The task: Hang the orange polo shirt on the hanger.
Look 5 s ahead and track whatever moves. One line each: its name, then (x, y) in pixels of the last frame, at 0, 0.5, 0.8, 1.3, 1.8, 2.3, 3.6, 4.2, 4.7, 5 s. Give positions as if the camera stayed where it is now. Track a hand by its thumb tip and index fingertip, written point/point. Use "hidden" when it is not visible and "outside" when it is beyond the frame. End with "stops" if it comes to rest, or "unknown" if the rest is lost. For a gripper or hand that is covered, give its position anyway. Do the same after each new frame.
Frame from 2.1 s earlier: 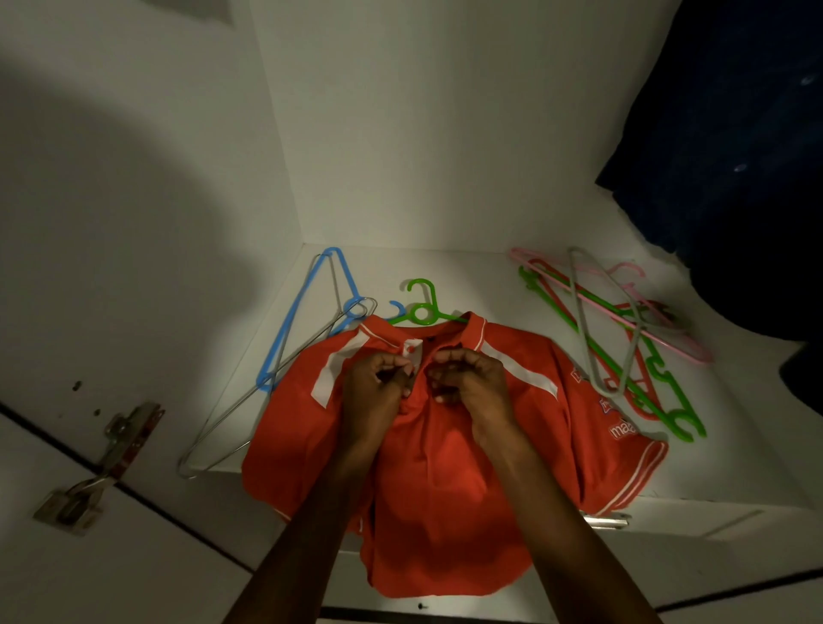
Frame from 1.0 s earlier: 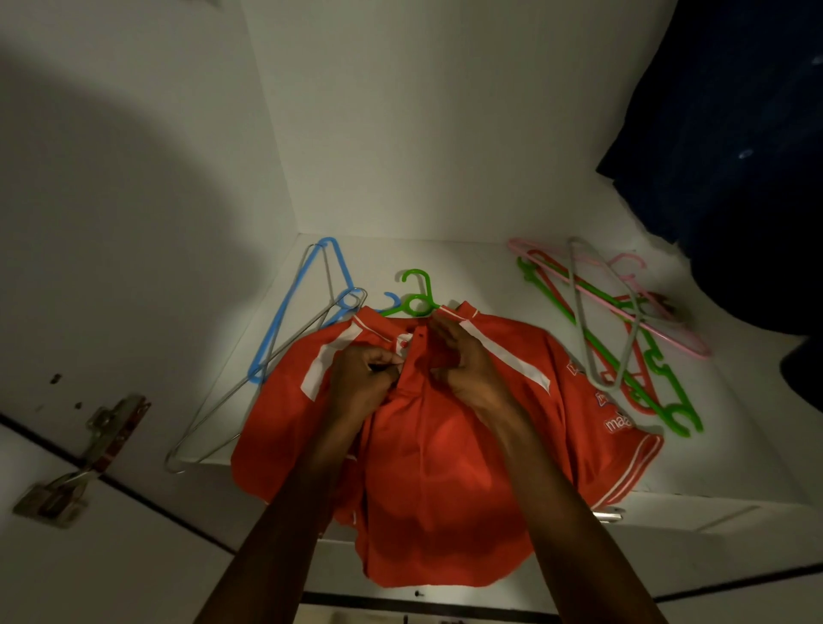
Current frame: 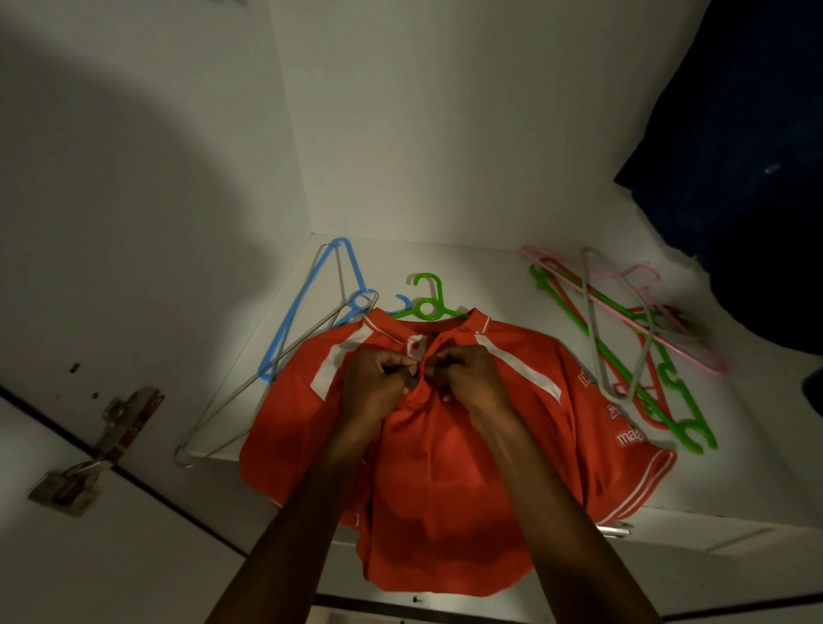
left hand: (409, 367)/(422, 365) (409, 362)/(418, 361) (417, 369)/(420, 360) (372, 351)/(365, 333) (374, 366)/(361, 338) (423, 344)/(417, 342) (427, 345)/(423, 338) (411, 340)/(417, 341) unknown
right hand: (436, 372)/(425, 368) (433, 368)/(426, 366) (424, 375)/(423, 369) (434, 372)/(426, 372) (422, 331)/(432, 343) (440, 350)/(434, 346) (429, 350)/(427, 345) (431, 350)/(428, 347) (421, 349)/(423, 350) (428, 349)/(423, 347)

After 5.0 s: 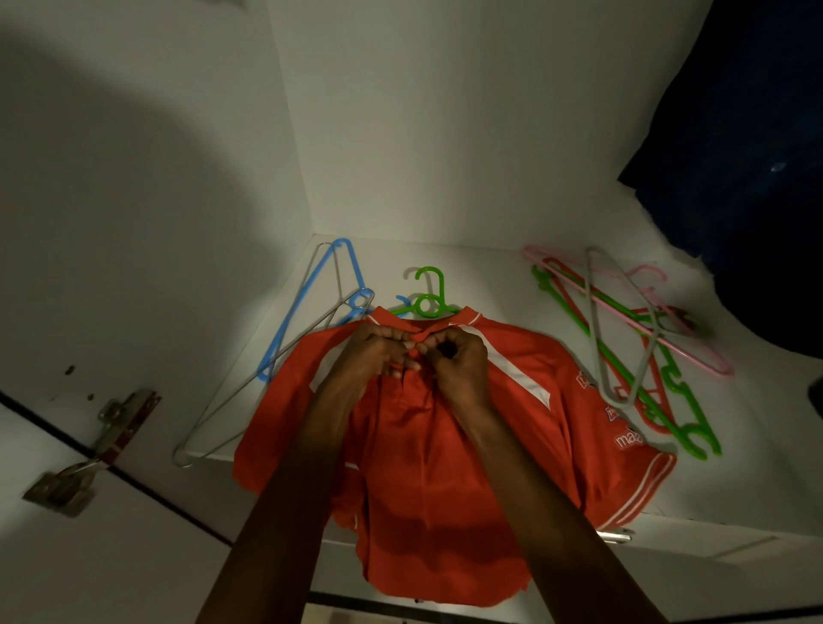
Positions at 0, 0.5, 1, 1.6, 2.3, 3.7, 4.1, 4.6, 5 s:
orange polo shirt with white stripes: (431, 453) (429, 461) (450, 455) (452, 434) (431, 516) hidden outside outside outside
green plastic hanger with ring: (426, 306) (426, 306) (426, 310) (434, 255) (513, 234) hidden hidden hidden hidden
left hand: (399, 341)/(398, 335) (394, 338)/(394, 329) (364, 340)/(352, 326) (356, 310)/(323, 306) (323, 300)/(298, 318) outside outside unknown
right hand: (427, 351)/(421, 349) (432, 350)/(423, 346) (480, 326)/(487, 331) (504, 281)/(507, 277) (654, 326)/(640, 306) unknown

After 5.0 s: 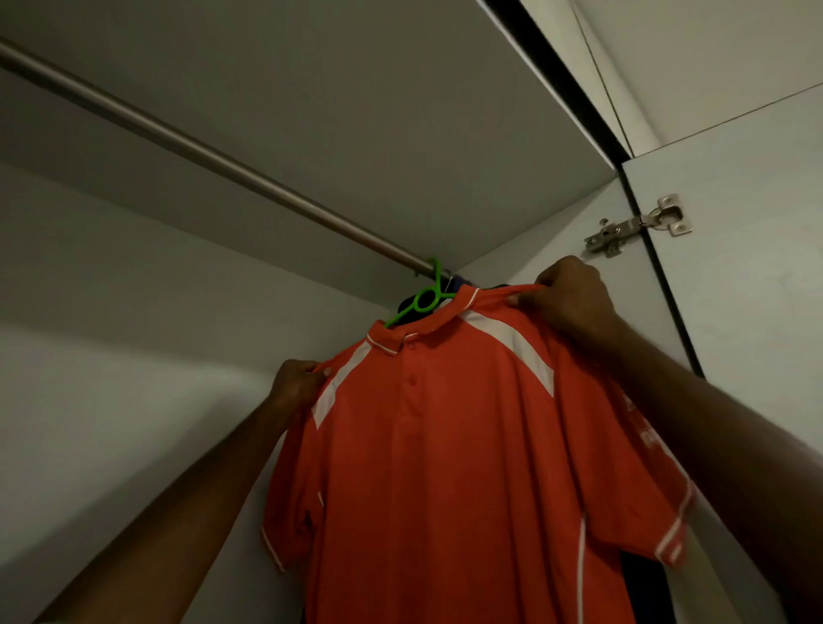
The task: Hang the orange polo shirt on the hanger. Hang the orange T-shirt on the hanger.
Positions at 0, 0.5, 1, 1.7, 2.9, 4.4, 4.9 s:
orange polo shirt with white stripes: (457, 476) (443, 539) outside stops
left hand: (334, 367)/(333, 375) (298, 418)/(286, 390) outside/(226, 607) unknown
right hand: (509, 297)/(533, 310) (521, 351)/(559, 307) (416, 616)/(436, 530) unknown

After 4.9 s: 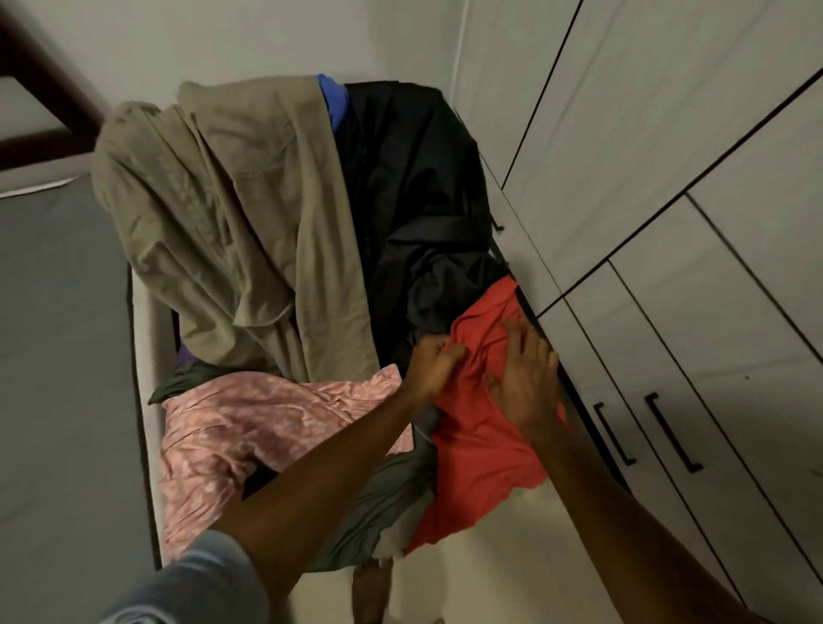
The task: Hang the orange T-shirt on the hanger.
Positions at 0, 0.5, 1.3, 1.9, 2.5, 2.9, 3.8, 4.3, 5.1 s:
orange-red T-shirt: (478, 418) (519, 492) hidden hidden hidden hidden hidden hidden hidden
left hand: (468, 354)/(458, 365) (638, 421)/(594, 394) unknown
right hand: (488, 382)/(511, 326) (599, 396)/(595, 383) unknown

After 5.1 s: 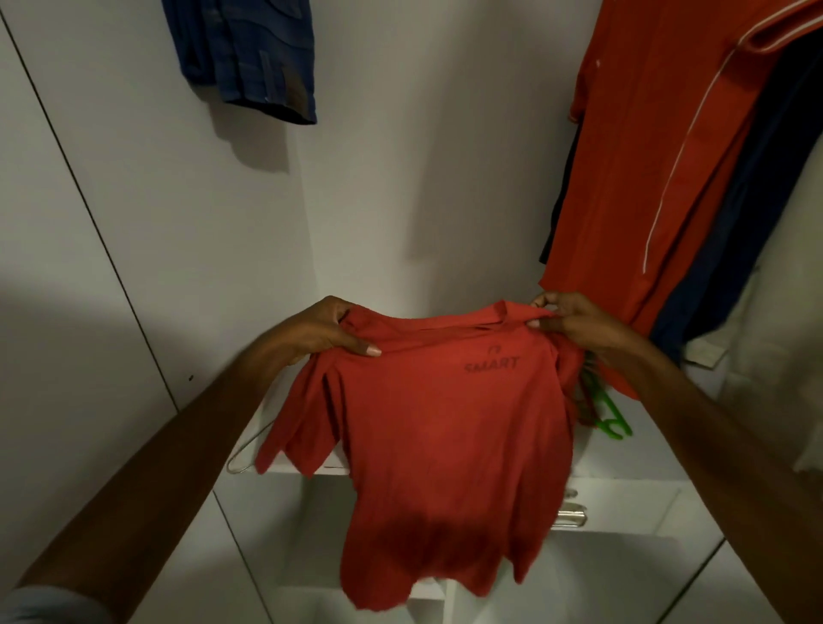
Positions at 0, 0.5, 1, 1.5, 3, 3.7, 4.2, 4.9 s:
orange-red T-shirt: (444, 444) (453, 441) (447, 460) (451, 464) (451, 457) (440, 455) (436, 454) (428, 446)
white plastic hanger: (555, 357) (555, 357) (555, 357) (555, 357) (523, 334) (437, 295) (419, 310) (408, 329)
left hand: (378, 353)/(384, 332) (360, 338)/(372, 324) (371, 353)/(379, 353) (388, 373)/(390, 357) (394, 376)/(393, 372) (398, 377)/(396, 367) (394, 365)/(395, 357) (384, 349)/(384, 341)
right hand: (532, 330)/(532, 323) (546, 322)/(544, 308) (509, 348)/(511, 341) (506, 371)/(507, 373) (529, 338)/(529, 337) (456, 304)/(458, 293) (439, 320)/(444, 312) (432, 331)/(435, 328)

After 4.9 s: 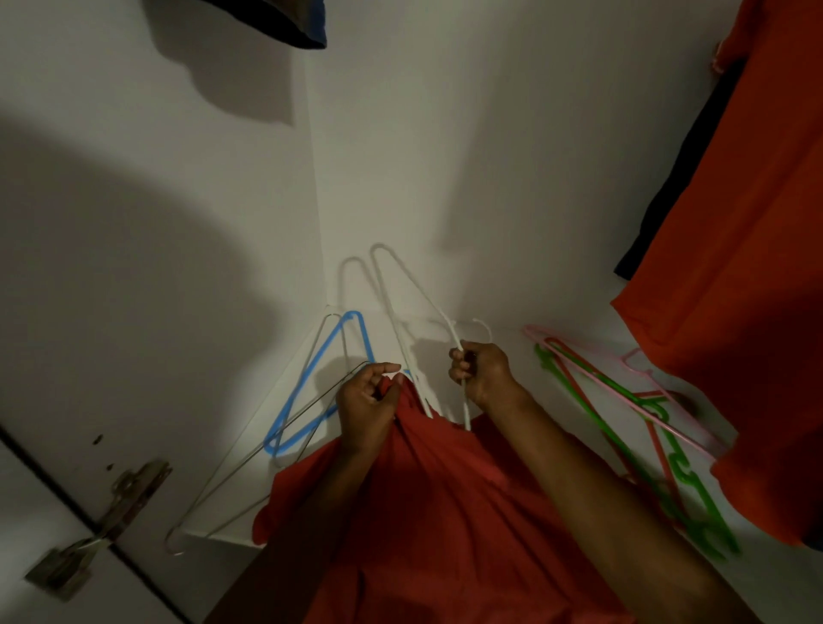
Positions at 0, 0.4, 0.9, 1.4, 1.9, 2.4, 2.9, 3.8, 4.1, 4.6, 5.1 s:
orange-red T-shirt: (444, 528) (469, 529) (460, 517) (470, 527) (468, 528) (463, 536) (430, 570) outside outside outside outside
white plastic hanger: (431, 345) (454, 380) (484, 395) (464, 401) (472, 384) (474, 371) (496, 359) (579, 383) (556, 469) (443, 440) (507, 463)
left hand: (397, 380)/(398, 370) (394, 377)/(396, 379) (381, 375)/(375, 374) (403, 376)/(398, 391) (404, 402)/(372, 416) (400, 390)/(390, 394) (386, 385)/(384, 371) (443, 481)/(424, 430) (455, 509)/(394, 526) (324, 499)/(219, 528) (255, 565)/(260, 477)
right hand: (462, 355)/(466, 353) (506, 380)/(501, 382) (528, 402)/(521, 398) (476, 388)/(477, 389) (482, 365)/(480, 354) (484, 372)/(482, 347) (588, 416)/(572, 397) (728, 450)/(705, 405) (813, 618)/(758, 489) outside/(789, 600) (740, 609)/(697, 603)

